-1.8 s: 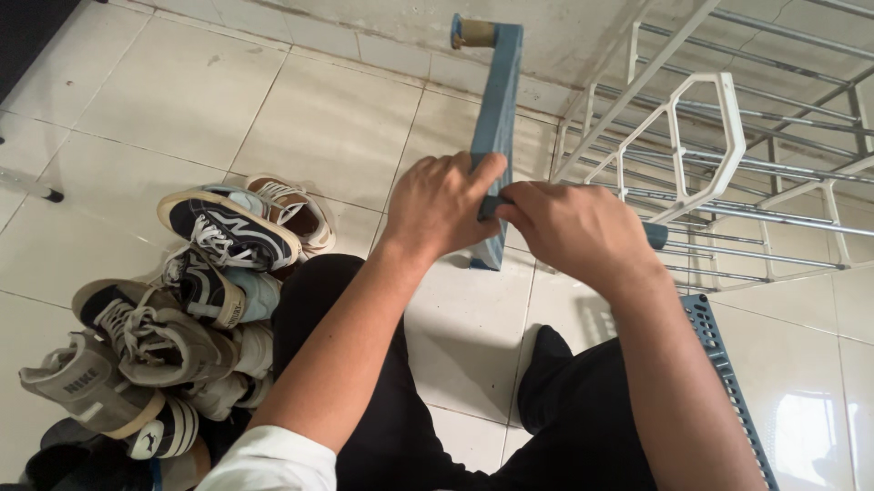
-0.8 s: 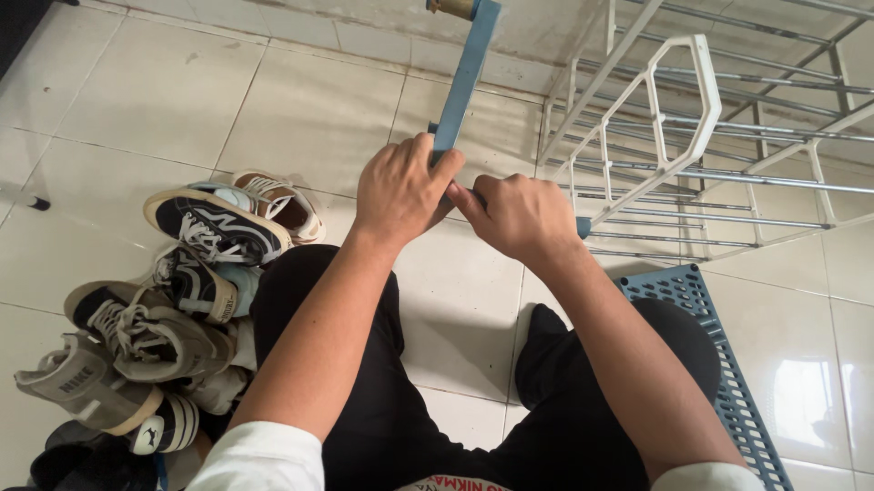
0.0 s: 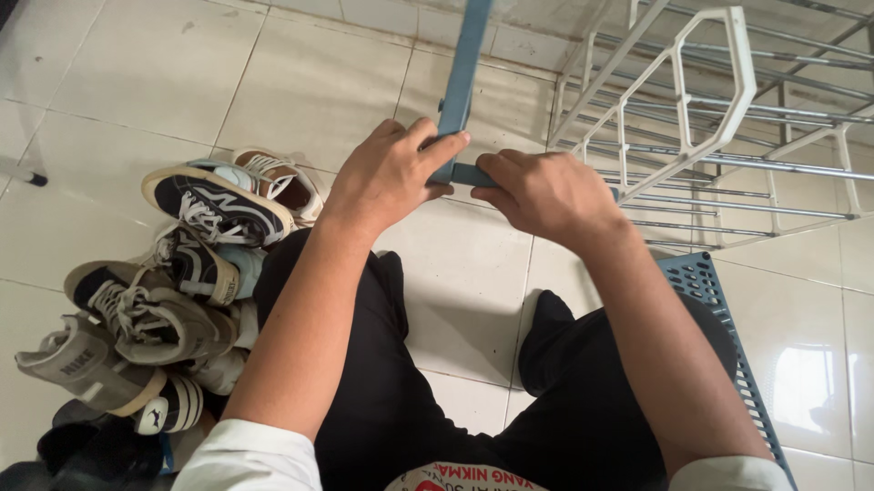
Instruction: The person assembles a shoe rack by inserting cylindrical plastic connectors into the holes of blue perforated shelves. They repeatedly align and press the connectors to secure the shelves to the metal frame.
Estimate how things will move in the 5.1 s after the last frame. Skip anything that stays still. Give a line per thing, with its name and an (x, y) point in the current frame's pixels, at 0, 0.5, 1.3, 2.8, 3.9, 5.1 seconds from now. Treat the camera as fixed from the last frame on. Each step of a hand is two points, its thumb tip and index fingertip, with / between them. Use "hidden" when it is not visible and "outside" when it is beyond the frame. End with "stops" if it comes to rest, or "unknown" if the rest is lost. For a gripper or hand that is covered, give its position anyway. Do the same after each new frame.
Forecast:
blue perforated shelf: (460, 93) (468, 95) (469, 92) (497, 90) (484, 83) (484, 78)
blue plastic connector tube: (533, 184) (545, 167) (541, 185) (571, 193) (579, 166) (559, 177)
left hand: (443, 193)/(462, 134) (468, 178)/(451, 82) (458, 171)/(436, 163) (481, 175)/(465, 160) (497, 170)/(468, 155) (484, 174)/(454, 150)
right hand: (476, 197)/(487, 165) (480, 170)/(506, 142) (472, 170)/(485, 179) (506, 198)/(521, 197) (509, 178)/(531, 148) (491, 173)/(512, 157)

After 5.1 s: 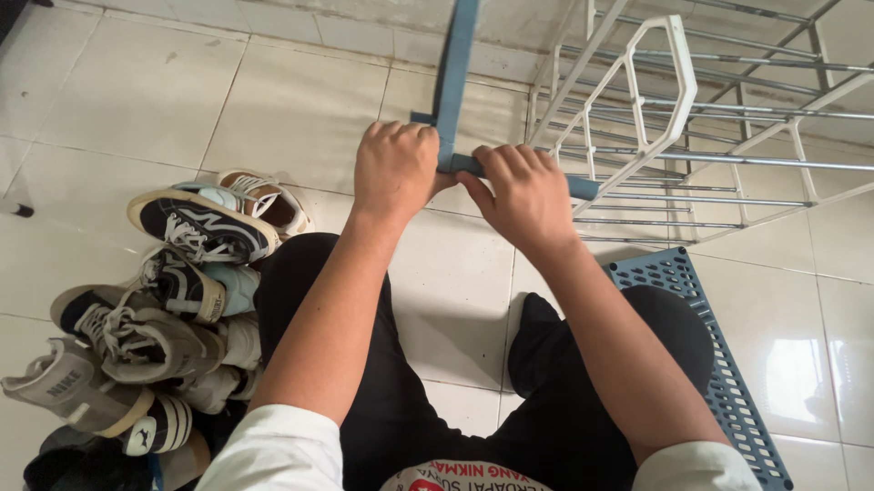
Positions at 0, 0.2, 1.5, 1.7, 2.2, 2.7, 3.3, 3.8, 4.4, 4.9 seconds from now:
blue perforated shelf: (449, 89) (450, 90) (449, 100) (455, 108) (454, 113) (467, 111) (444, 105) (394, 136) (408, 172) (397, 196)
blue plastic connector tube: (524, 176) (523, 181) (530, 182) (536, 189) (539, 170) (551, 191) (524, 145) (395, 90) (371, 119) (293, 200)
left hand: (457, 178)/(426, 157) (457, 178)/(425, 158) (461, 184)/(431, 169) (466, 182)/(444, 165) (465, 173)/(440, 156) (461, 164)/(456, 165) (458, 157)/(429, 138) (360, 125)/(341, 120) (327, 158)/(318, 161) (302, 207)/(266, 204)
right hand: (461, 175)/(480, 160) (457, 175)/(475, 159) (473, 188)/(510, 179) (491, 188)/(516, 189) (493, 169)/(506, 162) (499, 189)/(525, 193) (514, 169)/(534, 132) (507, 212)/(529, 154) (485, 280)/(479, 241) (492, 275)/(502, 264)

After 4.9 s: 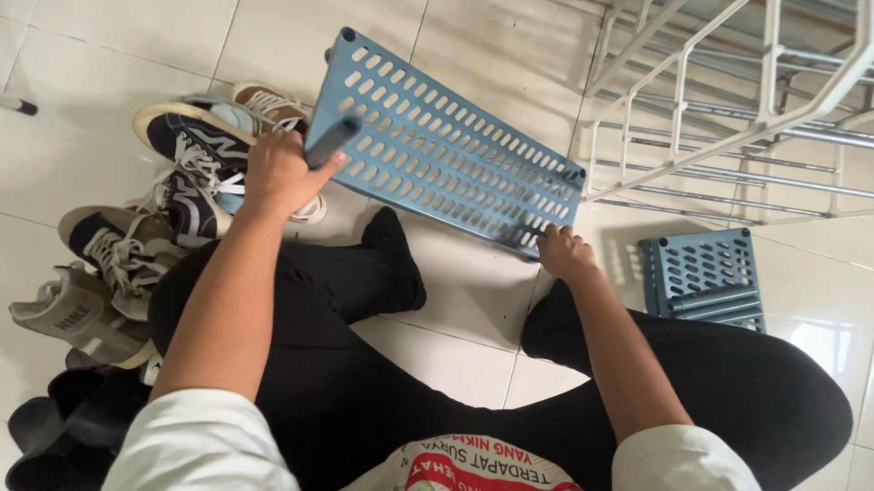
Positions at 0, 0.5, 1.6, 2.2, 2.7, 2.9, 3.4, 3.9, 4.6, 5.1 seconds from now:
blue perforated shelf: (448, 147) (451, 141) (496, 131) (519, 147) (479, 146) (478, 153) (487, 146) (481, 138) stops
blue plastic connector tube: (332, 142) (301, 121) (372, 90) (403, 99) (357, 108) (359, 112) (368, 101) (351, 92) (370, 94) (359, 95)
blue plastic connector tube: (707, 293) (707, 293) (707, 293) (707, 293) (707, 293) (707, 293) (720, 300) (709, 271) (597, 237) (616, 264)
left hand: (343, 155)/(303, 147) (334, 146)/(319, 143) (535, 164)/(538, 137) (670, 242)/(674, 239) (552, 257)/(555, 248) (532, 263)/(543, 241) (535, 248)/(548, 242) (526, 245)/(549, 209) (547, 258)/(553, 212) (561, 248)/(543, 220)
right hand: (538, 242)/(551, 230) (532, 258)/(540, 218) (564, 243)/(574, 210) (627, 291)/(637, 282) (669, 304)/(680, 296) (688, 300)/(698, 298) (675, 303)/(682, 301) (661, 292)/(690, 281) (588, 262)/(597, 263) (574, 254)/(581, 254)

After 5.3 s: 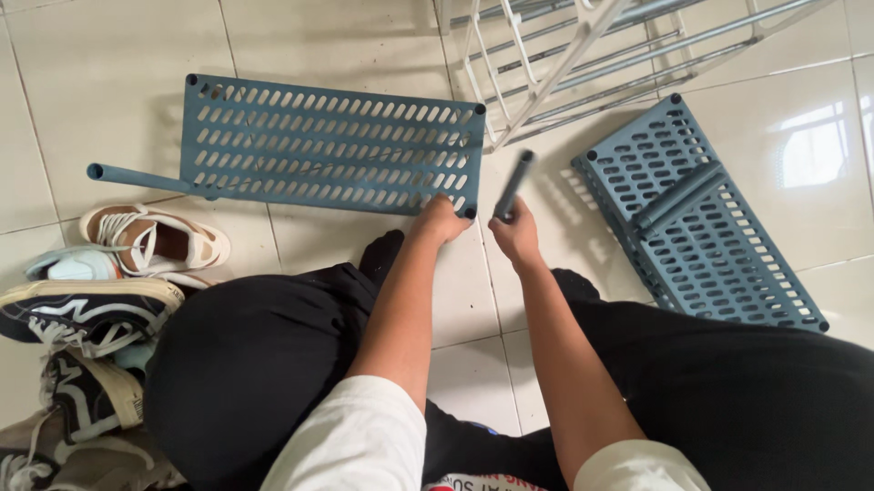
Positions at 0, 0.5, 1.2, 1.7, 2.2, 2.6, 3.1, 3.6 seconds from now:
blue plastic connector tube: (515, 184) (465, 185) (509, 201) (476, 213) (480, 212) (470, 207) (480, 196) (484, 202)
left hand: (470, 220)/(447, 201) (475, 210)/(469, 194) (440, 216)/(448, 193) (442, 232)/(446, 193) (438, 226)/(445, 198) (440, 232)/(451, 198) (443, 216)/(465, 193) (451, 230)/(462, 182)
right hand: (489, 218)/(499, 202) (481, 224)/(490, 211) (486, 215)/(492, 202) (473, 218)/(471, 202) (476, 219)/(470, 209) (467, 220)/(475, 207) (476, 201)/(471, 168) (478, 203)/(493, 192)

